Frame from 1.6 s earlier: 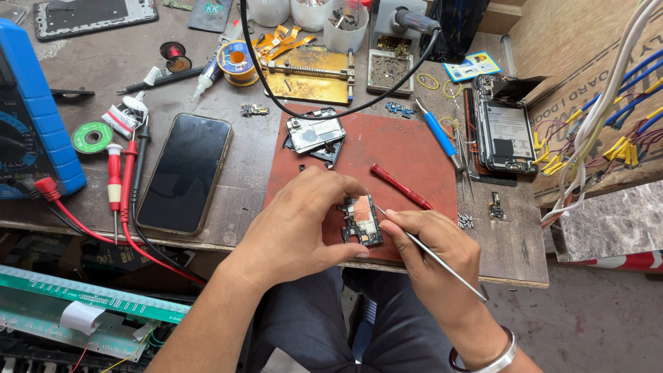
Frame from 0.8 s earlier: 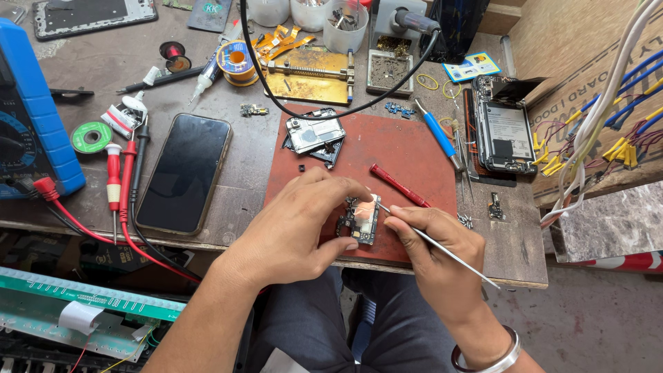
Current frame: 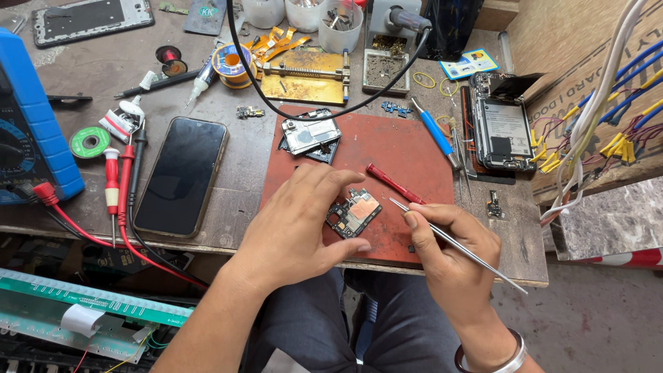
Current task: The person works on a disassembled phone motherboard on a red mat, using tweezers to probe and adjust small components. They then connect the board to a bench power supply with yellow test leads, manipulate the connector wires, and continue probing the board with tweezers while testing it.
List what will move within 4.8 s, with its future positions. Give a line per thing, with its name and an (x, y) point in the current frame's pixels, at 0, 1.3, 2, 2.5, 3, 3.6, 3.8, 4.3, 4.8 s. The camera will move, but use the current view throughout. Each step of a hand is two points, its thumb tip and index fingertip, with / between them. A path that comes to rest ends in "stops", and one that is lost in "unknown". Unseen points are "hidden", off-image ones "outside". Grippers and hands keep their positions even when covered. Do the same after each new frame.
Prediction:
phone motherboard with copper patch: (353, 213) (282, 263) (218, 276) (220, 276) (270, 276) (263, 268) (270, 257) (302, 217) (302, 210)
silver tweezers: (458, 246) (444, 233) (299, 126) (330, 160) (340, 166) (373, 175) (432, 229) (397, 263) (383, 255)
left hand: (364, 248)/(360, 178) (282, 297)/(286, 238) (220, 312)/(225, 247) (225, 311)/(223, 248) (272, 309)/(271, 252) (266, 302)/(267, 244) (270, 288)/(273, 229) (300, 238)/(305, 196) (298, 228)/(305, 190)
right hand: (413, 216)/(416, 207) (380, 213)/(382, 198) (253, 129)/(244, 119) (288, 143)/(256, 148) (307, 159)/(279, 157) (331, 149)/(299, 155) (427, 184)/(366, 192) (367, 244)/(365, 228) (352, 240)/(351, 229)

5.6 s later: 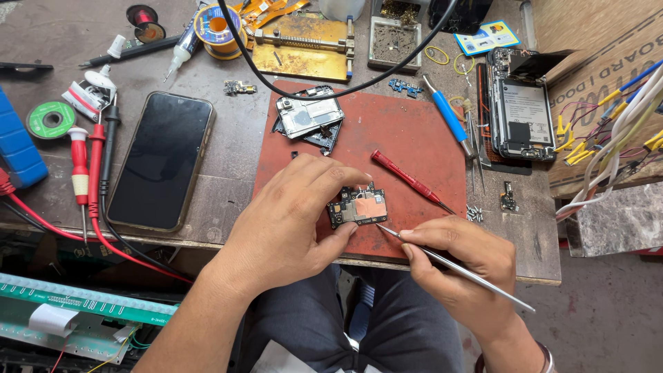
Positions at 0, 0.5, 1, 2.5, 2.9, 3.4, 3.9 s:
silver tweezers: (456, 268) (454, 268) (455, 266) (441, 292) (441, 294) (461, 288) (462, 275)
left hand: (352, 229)/(362, 181) (349, 229)/(359, 182) (349, 230)/(360, 181) (355, 233)/(363, 186) (356, 234)/(365, 186) (358, 238)/(369, 187) (348, 249)/(372, 192)
right hand: (411, 248)/(410, 231) (409, 251)/(409, 232) (409, 246)/(408, 227) (398, 257)/(401, 238) (396, 259)/(397, 243) (409, 259)/(415, 238) (411, 252)/(413, 237)

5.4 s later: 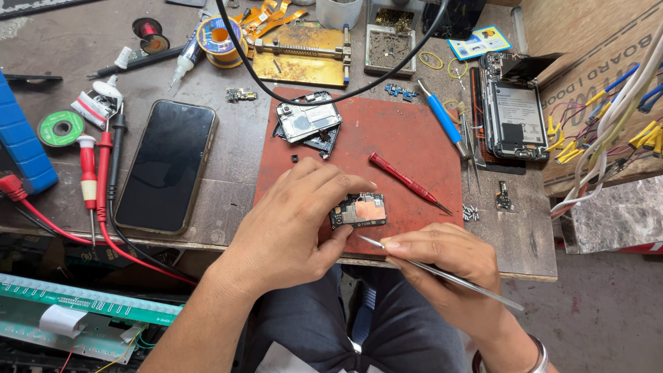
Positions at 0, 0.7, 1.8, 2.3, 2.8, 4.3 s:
phone motherboard with copper patch: (358, 210) (355, 218) (330, 258) (332, 259) (334, 255) (372, 215)
silver tweezers: (441, 274) (478, 261) (479, 159) (497, 169) (519, 159) (507, 316)
left hand: (346, 234)/(367, 190) (345, 246)/(361, 198) (320, 283)/(335, 233) (322, 285)/(337, 235) (324, 282)/(339, 232) (362, 239)/(374, 192)
right hand: (394, 261)/(392, 246) (430, 238)/(433, 222) (443, 162)/(406, 151) (445, 148)/(412, 157) (486, 132)/(428, 143) (453, 293)/(463, 276)

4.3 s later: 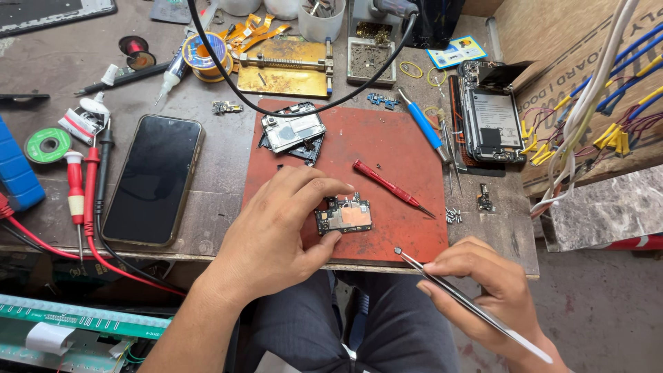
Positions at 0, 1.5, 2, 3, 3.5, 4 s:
phone motherboard with copper patch: (344, 216) (326, 229) (328, 227) (329, 200) stops
silver tweezers: (473, 307) (463, 180) (450, 271) (432, 275) stops
tiny black square component: (398, 250) (388, 195) stops
left hand: (336, 239)/(344, 194) (316, 255)/(327, 204) (316, 251)/(326, 199) (319, 225)/(330, 180) stops
right hand: (425, 288)/(433, 270) (405, 185)/(408, 166) (391, 267)/(394, 248) (361, 239)/(362, 225) stops

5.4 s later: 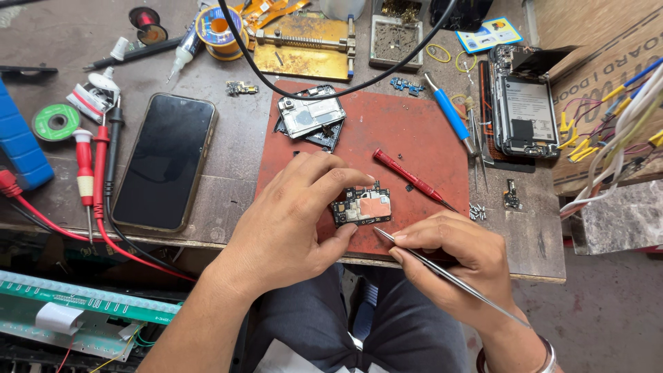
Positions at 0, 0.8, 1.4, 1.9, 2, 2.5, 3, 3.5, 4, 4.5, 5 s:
phone motherboard with copper patch: (362, 206) (381, 289) outside outside outside (465, 326) (457, 267) (446, 242) (436, 248) stops
silver tweezers: (452, 278) (509, 258) (455, 187) (451, 174) stops
blue power lead bundle with yellow tips: (620, 106) (620, 106) (620, 106) (620, 106) (620, 106) (651, 66) (638, 91) (621, 97) (617, 103) (627, 106) (625, 114)
left hand: (349, 234)/(364, 183) (387, 367)/(403, 298) outside outside outside outside/(542, 331) (519, 346)/(512, 246) (498, 295)/(494, 216) (648, 279)/(636, 206) unknown
right hand: (398, 254)/(401, 241) (527, 332)/(538, 306) outside outside outside outside unknown

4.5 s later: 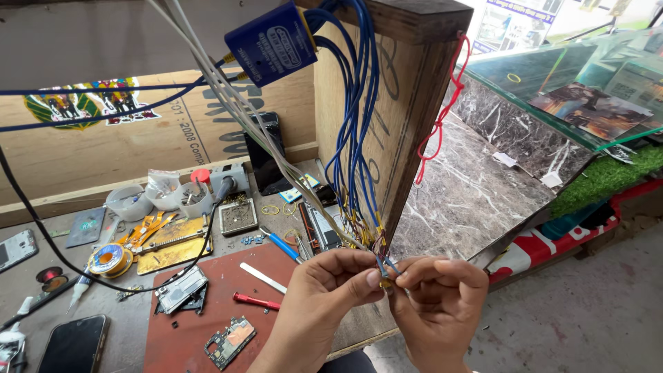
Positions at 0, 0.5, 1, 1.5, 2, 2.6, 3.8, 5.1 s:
blue power lead bundle with yellow tips: (360, 202) (361, 207) (353, 203) (336, 202) (340, 193) (340, 201) (333, 204) (339, 202)
left hand: (372, 271)/(378, 261) (373, 286)/(375, 271) (358, 279)/(364, 266) (302, 274)/(301, 263) (319, 310)/(315, 292) (217, 283)/(219, 270) (54, 256)/outside unknown
right hand: (393, 290)/(443, 262) (397, 298)/(448, 268) (399, 295)/(430, 254) (387, 258)/(396, 237) (337, 285)/(340, 256) (368, 277)/(376, 260) (330, 286)/(327, 279) (312, 301)/(310, 292)

